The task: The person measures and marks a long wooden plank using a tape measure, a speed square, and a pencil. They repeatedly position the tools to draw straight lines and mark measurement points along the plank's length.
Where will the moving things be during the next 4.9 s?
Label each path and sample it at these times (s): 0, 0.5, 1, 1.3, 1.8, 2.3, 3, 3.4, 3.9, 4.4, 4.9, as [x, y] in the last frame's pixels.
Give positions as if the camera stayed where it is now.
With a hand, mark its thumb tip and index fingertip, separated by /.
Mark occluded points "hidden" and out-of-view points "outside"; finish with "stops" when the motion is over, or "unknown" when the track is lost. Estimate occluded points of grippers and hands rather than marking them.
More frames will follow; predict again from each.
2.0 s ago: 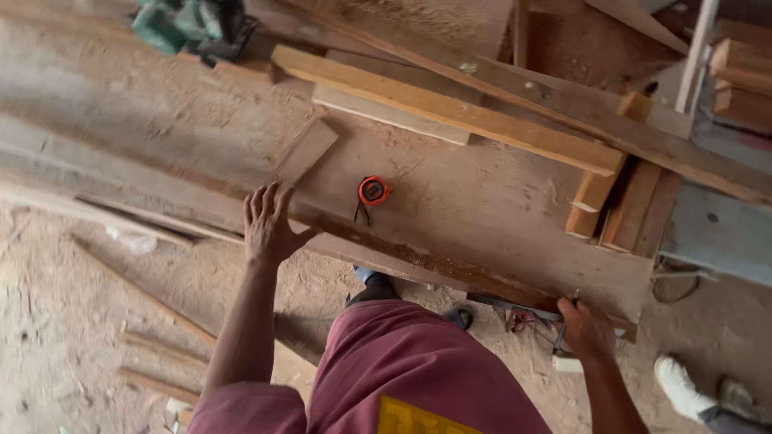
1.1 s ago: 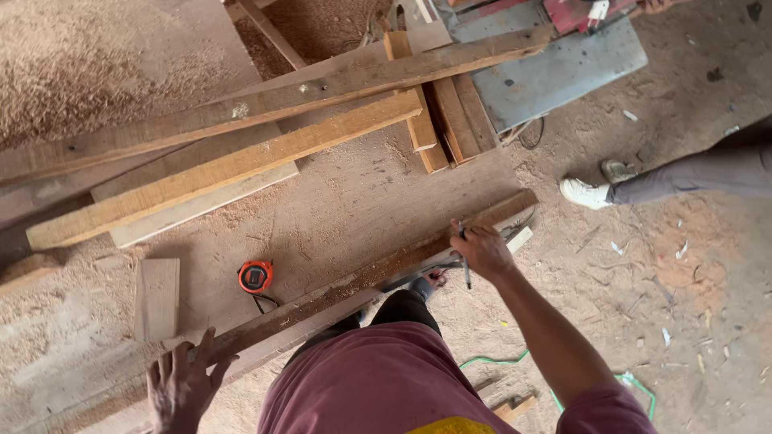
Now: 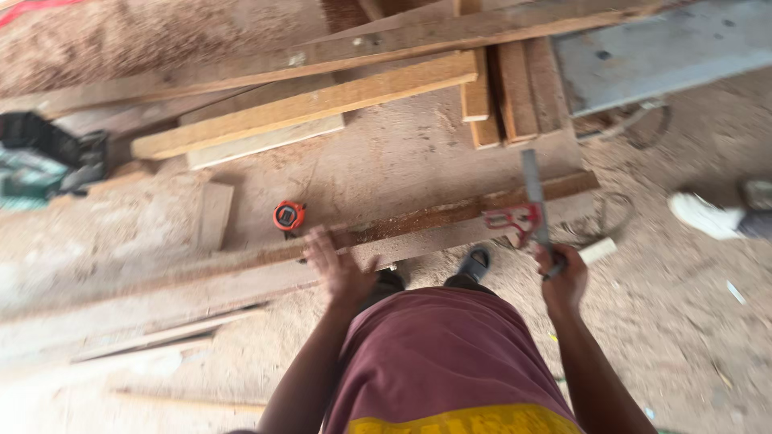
combination square with red head: [528, 215] [569, 204] [570, 203] [569, 216] [569, 204] [566, 205] [573, 206] stops
grey marking pen: [554, 270] [586, 264] [569, 271] [557, 273] [556, 271] [558, 267] [590, 255] [606, 187] [603, 190] [596, 234] [604, 189]
left hand: [379, 258]/[336, 228] [488, 290]/[476, 285] [526, 222]/[538, 192] [516, 224]/[530, 205] [537, 239]/[548, 202] [531, 232]/[545, 189] [536, 213]/[545, 193] [536, 213]/[544, 196] [538, 216]/[542, 193] [535, 216]/[543, 191] [538, 211]/[541, 193]
right hand: [537, 249]/[545, 248] [569, 241]/[573, 237] [557, 245]/[555, 248] [550, 253]/[548, 256] [554, 250]/[550, 255] [552, 249]/[547, 258] [582, 230]/[572, 231] [572, 167]/[571, 175] [566, 171]/[567, 178] [565, 211]/[564, 215] [569, 168]/[570, 176]

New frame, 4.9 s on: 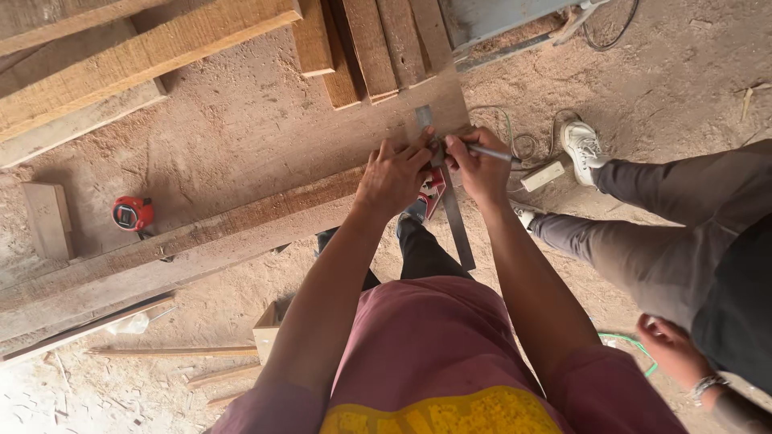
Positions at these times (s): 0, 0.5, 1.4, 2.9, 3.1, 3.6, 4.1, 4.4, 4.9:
orange tape measure: [133, 213] [133, 213] [133, 213] [133, 213] [133, 213] [133, 213] [137, 187] [128, 191] [264, 254]
combination square with red head: [440, 188] [441, 187] [442, 187] [316, 219] [273, 231] [257, 146] stops
grey marking pen: [487, 151] [483, 156] [484, 156] [387, 231] [331, 236] [300, 154] [296, 159] [302, 165] [325, 200]
left hand: [429, 174]/[433, 150] [429, 179]/[431, 152] [431, 177]/[437, 148] [328, 251]/[303, 200] [293, 250]/[252, 214] [165, 204]/[140, 199] [179, 187]/[134, 182] [167, 188]/[124, 178] [294, 256]/[274, 235]
right hand: [446, 127]/[451, 135] [443, 132]/[452, 139] [444, 132]/[449, 135] [355, 240]/[357, 233] [305, 245]/[304, 232] [277, 152]/[279, 142] [275, 147]/[277, 136] [281, 149]/[286, 139] [305, 231]/[303, 218]

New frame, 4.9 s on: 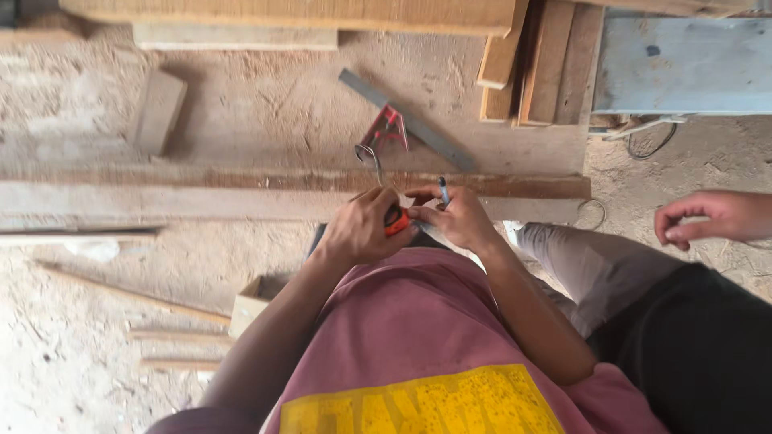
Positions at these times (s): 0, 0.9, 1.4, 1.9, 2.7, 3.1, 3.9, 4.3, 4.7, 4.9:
orange tape measure: [394, 218] [390, 219] [397, 199] [407, 187] [370, 174] [261, 196] [244, 178] [221, 180] [212, 181] [198, 176]
grey marking pen: [444, 192] [494, 202] [529, 207] [562, 211] [571, 195] [580, 196] [585, 196] [588, 196] [588, 194] [586, 201]
left hand: [411, 231]/[394, 205] [392, 217]/[382, 219] [402, 197]/[390, 199] [411, 186]/[397, 188] [378, 173]/[362, 177] [271, 192]/[262, 200] [268, 180]/[241, 188] [248, 180]/[218, 187] [243, 182]/[220, 187] [230, 177]/[205, 177]
right hand: [415, 212]/[413, 200] [470, 210]/[469, 205] [532, 202]/[539, 198] [538, 197]/[543, 197] [544, 188]/[547, 191] [553, 187]/[557, 191] [556, 190]/[566, 190] [556, 189]/[562, 191] [558, 187]/[567, 186] [559, 185]/[564, 183]

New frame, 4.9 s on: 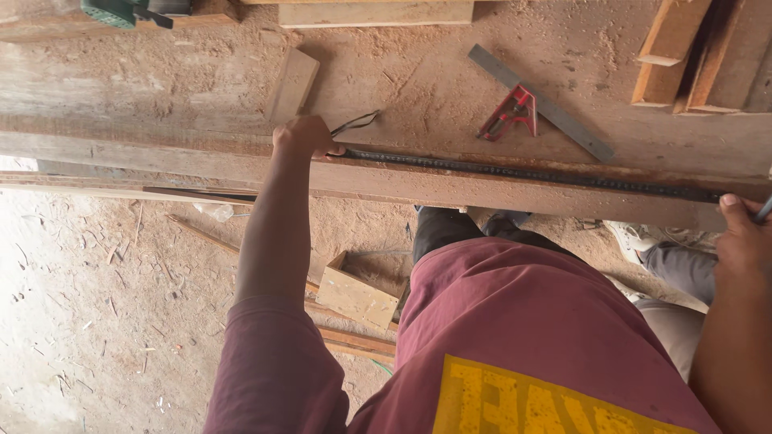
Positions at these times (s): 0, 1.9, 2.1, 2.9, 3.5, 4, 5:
grey marking pen: [764, 211] [674, 220] [532, 198] [459, 199] [431, 146] [439, 143] [429, 147]
right hand: [724, 187]/[732, 186] [689, 183]/[662, 170] [512, 163]/[513, 156] [444, 190]/[449, 159] [401, 145]/[407, 141] [401, 147]/[423, 156] [401, 153]/[412, 160]

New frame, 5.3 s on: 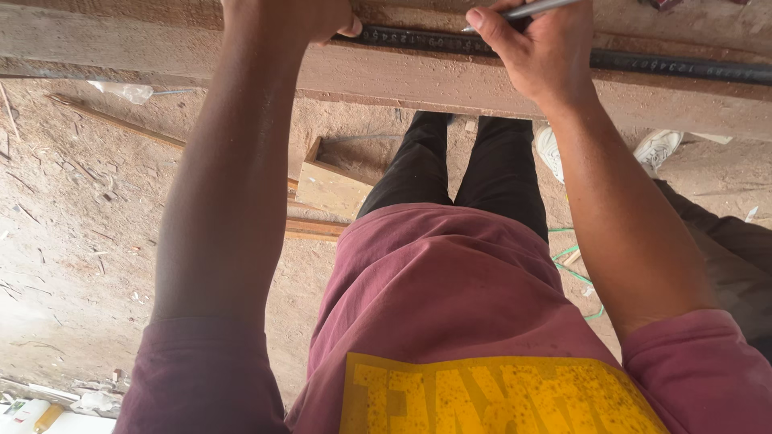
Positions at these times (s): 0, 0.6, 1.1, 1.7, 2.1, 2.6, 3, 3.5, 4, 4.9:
orange tape measure: [337, 30] [338, 30] [334, 29] [332, 33] [334, 29] [302, 145] [454, 194] [412, 189] [423, 180] outside
grey marking pen: [528, 11] [549, 3] [614, 73] [582, 113] [584, 94] [639, 217] [531, 229] [631, 211] [633, 204] outside
left hand: [354, 24]/[324, 23] [356, 26]/[323, 22] [361, 33]/outside [362, 29]/[318, 32] [362, 25]/[317, 29] [335, 143]/[322, 142] [476, 186]/[492, 144] [432, 184]/[459, 131] [429, 183]/[441, 167] outside
right hand: [476, 22]/[493, 35] [472, 11]/[495, 18] [590, 27]/outside [570, 86]/[569, 70] [571, 76]/[570, 65] [583, 199]/[602, 179] [506, 211]/[515, 192] [585, 213]/[598, 200] [590, 188]/[610, 173] outside

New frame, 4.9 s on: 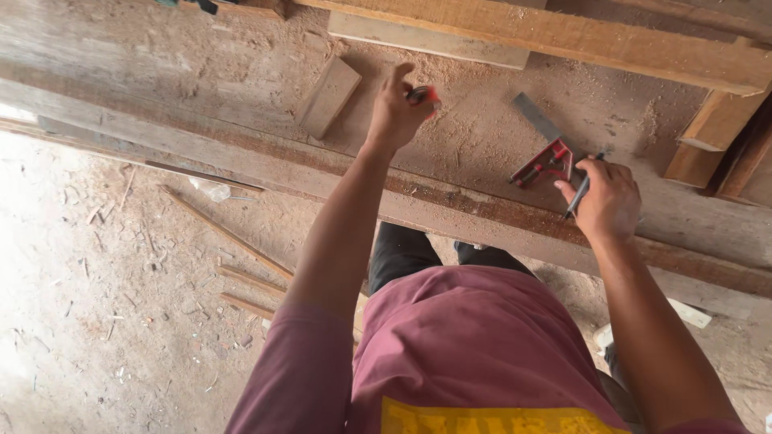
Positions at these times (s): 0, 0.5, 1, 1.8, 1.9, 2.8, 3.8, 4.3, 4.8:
long dark wooden plank: [392, 183] [392, 183] [392, 183] [392, 183] [392, 183] [392, 183] [392, 183] [392, 183] [413, 202]
combination square with red head: [555, 152] [555, 152] [555, 152] [555, 152] [568, 156] [431, 183] [434, 212] [326, 247] [262, 188]
grey marking pen: [583, 188] [596, 189] [536, 220] [558, 179] [596, 167] [505, 245] [477, 284] [519, 239] [561, 226]
small wooden block: [328, 96] [342, 81] [319, 69] [319, 92] stops
left hand: [441, 101]/[414, 58] [377, 92]/[349, 59] [336, 100]/[298, 46] [336, 181]/[330, 166] [339, 188]/[334, 172] [424, 249]/[379, 181] [421, 267]/[409, 237] [321, 240]/[288, 211] [278, 174]/[248, 162]
right hand: [555, 183]/[581, 162] [566, 182]/[596, 167] [511, 204]/[545, 189] [541, 171]/[559, 148] [565, 186]/[587, 145] [479, 231]/[494, 236] [455, 259]/[463, 263] [480, 235]/[507, 227] [535, 220]/[559, 221]

